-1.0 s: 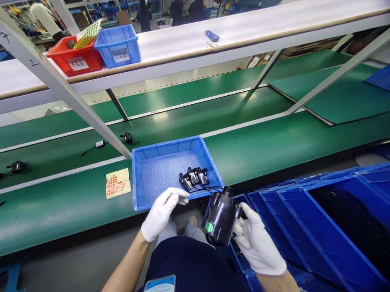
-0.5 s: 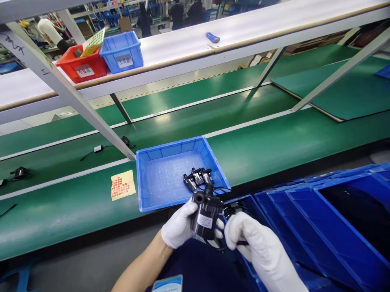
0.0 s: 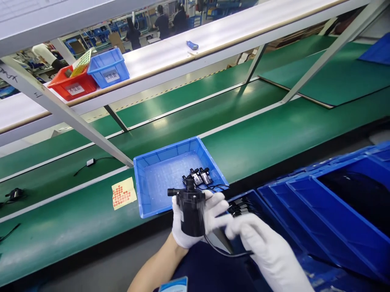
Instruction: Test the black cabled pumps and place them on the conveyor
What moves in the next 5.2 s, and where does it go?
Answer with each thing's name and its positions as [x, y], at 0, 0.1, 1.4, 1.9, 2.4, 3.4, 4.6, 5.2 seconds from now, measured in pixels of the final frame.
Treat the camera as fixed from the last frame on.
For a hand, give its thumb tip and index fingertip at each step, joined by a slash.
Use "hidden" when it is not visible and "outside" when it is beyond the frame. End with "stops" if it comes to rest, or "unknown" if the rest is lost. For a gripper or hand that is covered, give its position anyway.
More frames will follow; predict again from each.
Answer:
black pump with cable: [192, 212] [215, 205] [182, 175] [196, 110] [181, 123] [121, 142] stops
black pump with cable: [188, 181] [188, 181] [188, 181] [188, 181] [189, 185] [207, 198] [226, 215] [220, 217]
left hand: [174, 196]/[208, 193] [207, 207]/[219, 186] [173, 171]/[174, 172] [176, 128]/[176, 125] [193, 180]/[189, 182] [205, 192]/[213, 189] [246, 236]/[214, 188] [235, 238]/[206, 188]
right hand: [231, 222]/[228, 237] [208, 227]/[213, 208] unknown

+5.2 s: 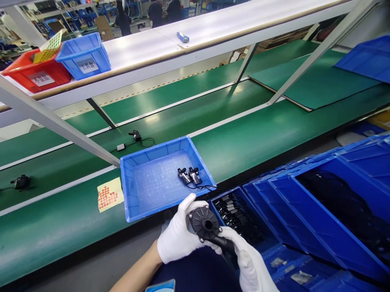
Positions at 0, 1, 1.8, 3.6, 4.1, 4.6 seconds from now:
black pump with cable: [205, 224] [212, 227] [184, 209] [181, 122] [170, 120] [170, 120]
black pump with cable: [184, 176] [184, 176] [184, 176] hidden hidden [192, 190]
left hand: [218, 249]/[193, 195] [179, 214]/[186, 197] [164, 204]/[193, 188] unknown
right hand: [236, 250]/[211, 230] [223, 215]/[215, 230] [206, 225]/[206, 225] [183, 117]/[186, 116] [188, 177]/[191, 165] [204, 225]/[201, 234]

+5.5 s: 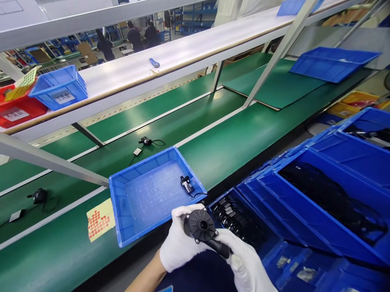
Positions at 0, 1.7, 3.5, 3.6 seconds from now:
black pump with cable: [200, 225] [189, 231] [204, 109] [192, 110]
left hand: [219, 249]/[192, 215] [162, 222]/[170, 214] [178, 128]/[177, 123] [178, 128]/[175, 123]
right hand: [231, 260]/[209, 239] [208, 214]/[211, 233] [202, 117]/[209, 118] [192, 120]/[198, 119]

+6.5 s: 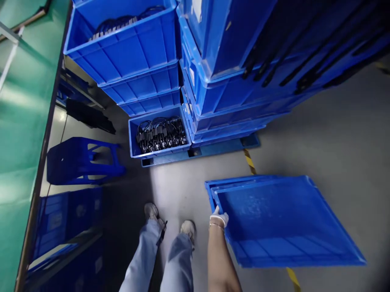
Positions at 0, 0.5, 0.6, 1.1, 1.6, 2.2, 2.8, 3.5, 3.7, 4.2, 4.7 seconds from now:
shallow blue plastic bin: [283, 221] [264, 216] [256, 214] [215, 203] hidden hidden hidden hidden hidden hidden hidden

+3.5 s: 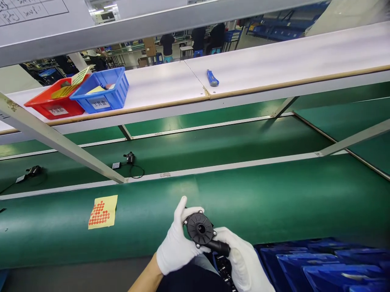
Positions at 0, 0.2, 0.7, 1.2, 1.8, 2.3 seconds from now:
black pump with cable: [200, 229] [201, 230] [197, 233] [199, 233] [200, 225] [167, 217]
left hand: [213, 251]/[183, 199] [212, 252]/[184, 200] [209, 257]/[183, 202] [210, 257]/[184, 202] [166, 216]/[174, 209] [151, 206]/[179, 199]
right hand: [230, 249]/[209, 247] [229, 250]/[209, 248] [223, 255]/[205, 250] [224, 252]/[207, 249] [215, 210]/[217, 229] [204, 216]/[203, 239]

